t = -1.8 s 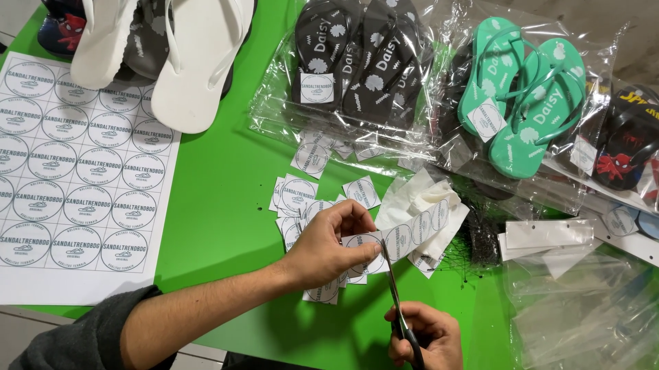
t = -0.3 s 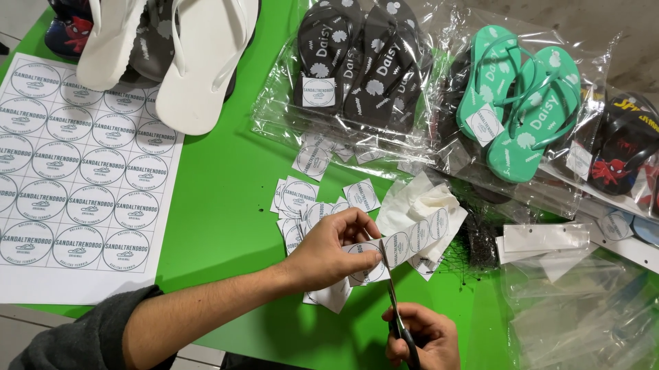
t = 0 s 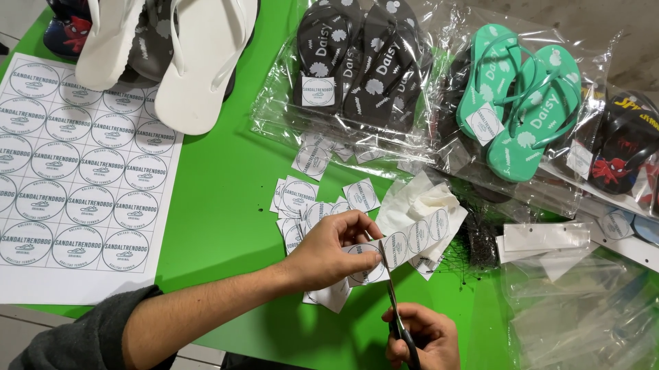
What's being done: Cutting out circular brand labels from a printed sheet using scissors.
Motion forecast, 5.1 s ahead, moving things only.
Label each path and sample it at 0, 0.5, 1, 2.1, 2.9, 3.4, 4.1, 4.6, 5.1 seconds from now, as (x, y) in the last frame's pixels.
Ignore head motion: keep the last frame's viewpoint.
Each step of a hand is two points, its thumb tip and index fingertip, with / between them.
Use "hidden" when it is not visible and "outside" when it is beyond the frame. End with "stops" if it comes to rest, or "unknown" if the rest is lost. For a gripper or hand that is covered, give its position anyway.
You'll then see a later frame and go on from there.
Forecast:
strip of printed circular labels: (399, 246) (398, 248) (398, 248) (407, 239) (407, 239) (407, 239) (407, 239) (413, 242) (417, 236)
single square paper label: hidden (365, 267) (368, 268) (344, 294) (336, 291) (329, 289) stops
left hand: (377, 260)/(377, 241) (372, 264)/(380, 248) (373, 264)/(378, 248) (339, 324)/(351, 270) (363, 289)/(355, 275) (357, 237)/(358, 240) (374, 270)/(353, 235) (379, 268)/(373, 240) (373, 248)/(366, 246)
right hand: (390, 342)/(386, 318) (385, 341)/(383, 318) (385, 340)/(383, 319) (388, 340)/(387, 318) (386, 340)/(387, 317) (388, 340)/(388, 317) (388, 339)/(388, 315) (391, 340)/(392, 313) (393, 335)/(394, 304)

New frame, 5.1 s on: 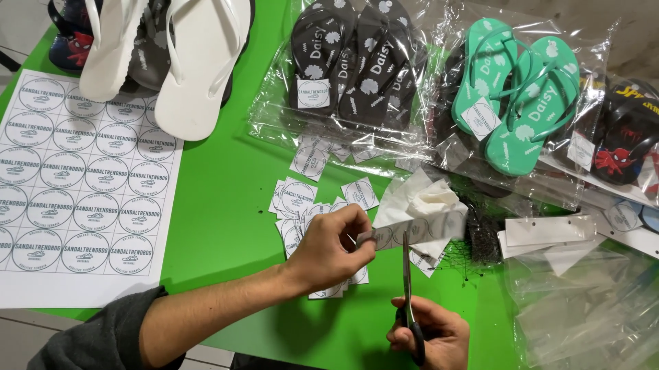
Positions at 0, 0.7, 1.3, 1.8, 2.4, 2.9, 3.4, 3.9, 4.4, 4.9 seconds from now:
black-handled scissors: (408, 303) (414, 295) (413, 313) (409, 315) (400, 314) stops
strip of printed circular labels: (414, 231) (399, 231) (402, 224) (402, 218) (404, 221) (406, 231) stops
left hand: (372, 245)/(364, 243) (362, 222)/(360, 226) (372, 238)/(371, 228) (376, 230)/(368, 226) (381, 245)/(370, 237) (384, 255)/(370, 240) (383, 255)/(370, 243) stops
right hand: (395, 331)/(396, 301) (409, 324)/(411, 290) (390, 344)/(400, 311) (398, 352)/(395, 325) (387, 353)/(389, 323) stops

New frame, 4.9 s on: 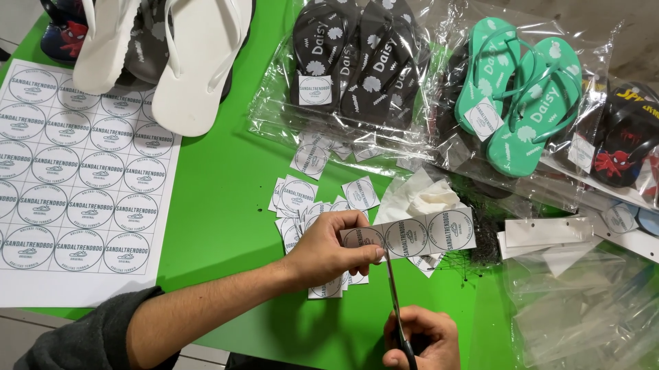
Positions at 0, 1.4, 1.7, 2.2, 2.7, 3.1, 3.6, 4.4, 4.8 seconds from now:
left hand: (384, 255)/(370, 247) (385, 251)/(378, 258) (385, 251)/(379, 258) (385, 251)/(378, 260) (385, 255)/(378, 263) (384, 252)/(380, 258) (382, 247)/(372, 251) (382, 249)/(370, 254) (385, 251)/(373, 257)

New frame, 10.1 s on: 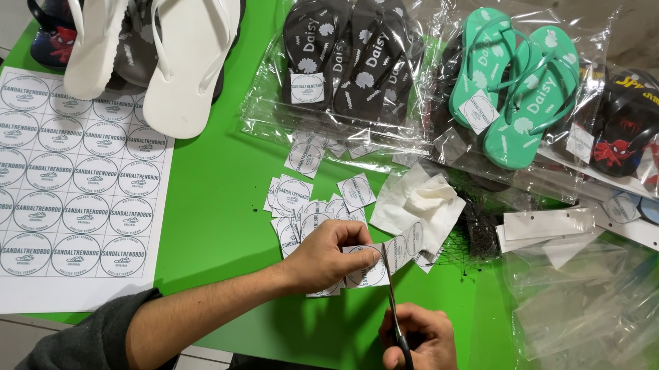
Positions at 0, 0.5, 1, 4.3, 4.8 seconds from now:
black-handled scissors: (394, 313) (393, 314) (427, 310) (449, 277) (433, 280)
strip of printed circular labels: (396, 253) (400, 249) (386, 241) (396, 237) (391, 238)
single square paper label: (366, 266) (365, 266) (347, 237) hidden hidden
left hand: (380, 255)/(366, 260) (379, 256)/(367, 260) (350, 235)/(349, 237) (377, 247)/(371, 252) (371, 243)/(368, 241)
right hand: (384, 358)/(383, 333) (382, 357)/(383, 333) (400, 333)/(420, 296) outside (428, 308)/(441, 296)

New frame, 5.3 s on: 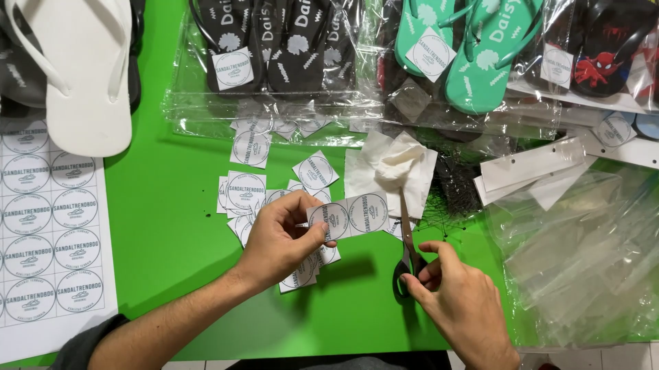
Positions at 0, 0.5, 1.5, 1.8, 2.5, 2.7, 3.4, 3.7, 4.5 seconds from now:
black-handled scissors: (408, 252) (423, 269) (394, 279) (380, 281) stops
strip of printed circular labels: (348, 217) (339, 214) (322, 199) (326, 203) (332, 208) (334, 209) (334, 208) (332, 208) (341, 216)
left hand: (327, 225)/(317, 229) (322, 225)/(322, 216) (315, 216)/(318, 209) (321, 220)/(320, 215) (325, 226)/(321, 221) (325, 225)/(323, 219) (327, 225)/(323, 220) (328, 226)/(326, 220) (334, 231)/(333, 225)
right hand: (403, 282)/(421, 251) (429, 297)/(424, 271) (379, 311)/(390, 278) (369, 319)/(378, 282) (363, 312)/(373, 277) stops

